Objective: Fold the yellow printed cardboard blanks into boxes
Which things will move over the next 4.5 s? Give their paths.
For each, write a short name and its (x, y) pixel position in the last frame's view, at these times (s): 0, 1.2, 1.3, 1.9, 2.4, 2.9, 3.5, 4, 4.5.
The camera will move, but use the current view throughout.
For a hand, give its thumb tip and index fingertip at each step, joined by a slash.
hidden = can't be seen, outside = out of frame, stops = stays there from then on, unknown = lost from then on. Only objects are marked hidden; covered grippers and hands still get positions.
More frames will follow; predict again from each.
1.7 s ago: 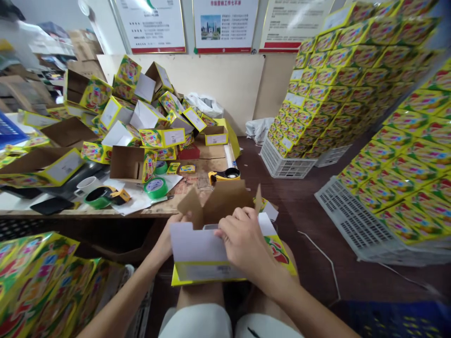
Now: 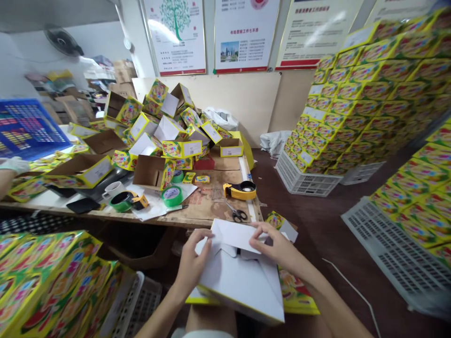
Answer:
yellow printed cardboard box: (240, 272) (241, 272) (245, 270) (249, 269) (258, 272) (262, 278) (209, 153) hidden hidden
yellow printed cardboard box: (297, 293) (297, 293) (297, 293) (297, 293) (297, 293) (297, 293) (297, 293) (297, 293) (256, 274)
left hand: (212, 240)/(215, 239) (213, 242)/(214, 238) (215, 241)/(213, 236) (222, 246)/(214, 228) (234, 249)/(228, 225) (242, 257)/(233, 226) (178, 146)/(163, 107) (190, 200)/(168, 179) (213, 272)/(200, 242)
right hand: (249, 241)/(255, 243) (250, 245)/(253, 225) (257, 238)/(262, 223) (268, 248)/(269, 228) (272, 261)/(278, 240) (274, 271)/(287, 239) (353, 255)/(329, 244) (256, 240)/(258, 224) (223, 242)/(224, 235)

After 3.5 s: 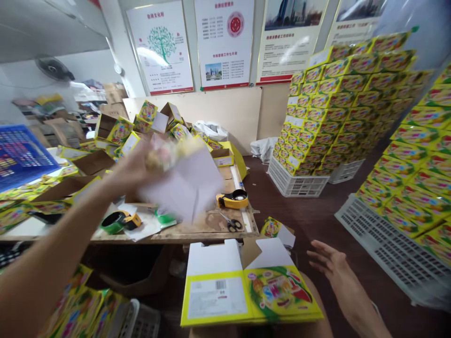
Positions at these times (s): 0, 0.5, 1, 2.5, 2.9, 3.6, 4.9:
yellow printed cardboard box: (245, 286) (245, 286) (250, 286) (225, 268) (224, 269) (227, 273) (236, 273)
left hand: (164, 167)/(150, 134) (180, 215)/(159, 196) (210, 287)/(196, 256) unknown
right hand: (335, 252)/(316, 244) (248, 248)/(249, 231) (219, 253)/(219, 246) (229, 269)/(221, 276) (227, 256)/(229, 264) (251, 258)/(257, 233) (267, 231)/(264, 220)

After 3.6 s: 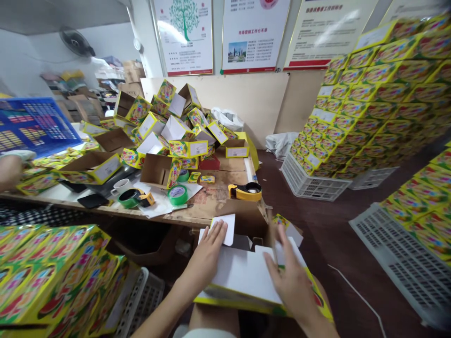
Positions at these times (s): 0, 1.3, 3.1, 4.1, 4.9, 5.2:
yellow printed cardboard box: (240, 263) (253, 265) hidden hidden hidden hidden
yellow printed cardboard box: (317, 296) (317, 296) (256, 276) (239, 280) (235, 263) (241, 271)
left hand: (212, 250)/(228, 225) (232, 257)/(222, 219) (209, 302)/(210, 257) unknown
right hand: (267, 253)/(278, 229) (290, 228)/(285, 217) (226, 242)/(226, 237) (221, 245)/(221, 252) (236, 255)/(237, 269) (263, 261)/(259, 254)

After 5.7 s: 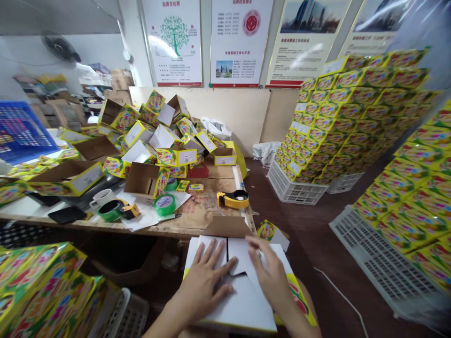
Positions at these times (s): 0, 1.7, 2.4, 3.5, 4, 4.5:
yellow printed cardboard box: (233, 280) (149, 56) hidden hidden hidden hidden
yellow printed cardboard box: (297, 296) (297, 296) (249, 287) (255, 298) (223, 258) (230, 273)
left hand: (231, 288)/(237, 258) (177, 105)/(121, 58) (205, 280)/(193, 254) (193, 264)/(194, 254) unknown

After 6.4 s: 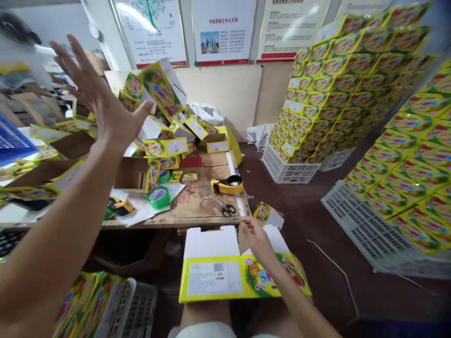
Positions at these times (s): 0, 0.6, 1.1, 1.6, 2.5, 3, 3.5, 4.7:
yellow printed cardboard box: (162, 89) (205, 108) hidden hidden hidden hidden hidden hidden
yellow printed cardboard box: (240, 269) (244, 265) (246, 274) (219, 251) (229, 253) (225, 261) (132, 85) (98, 82)
yellow printed cardboard box: hidden hidden hidden (283, 267) (283, 267) (283, 267) (283, 267) (222, 272)
left hand: (158, 105)/(92, 51) (208, 270)/(188, 242) (210, 270)/(184, 244) (193, 225)/(196, 223) (235, 274)/(236, 242) unknown
right hand: (244, 222)/(242, 220) (215, 240)/(218, 239) (218, 238)/(221, 237) (216, 247)/(215, 257) (250, 219)/(243, 210) (229, 242)/(235, 231) (245, 220)/(243, 216) (209, 252)/(212, 263)

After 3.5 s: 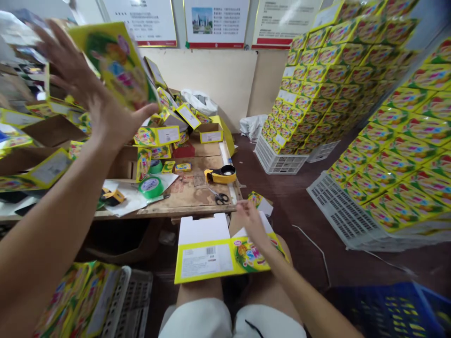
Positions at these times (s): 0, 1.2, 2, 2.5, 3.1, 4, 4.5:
yellow printed cardboard box: (116, 66) (77, 61) stops
yellow printed cardboard box: (229, 252) (216, 255) (215, 235) (218, 237) (218, 237) (217, 242) (226, 252)
right hand: (238, 208)/(235, 205) (203, 237)/(206, 248) (227, 224)/(227, 223) (245, 223)/(243, 207) (235, 236)/(231, 217) (221, 228)/(224, 211) (250, 211)/(249, 204)

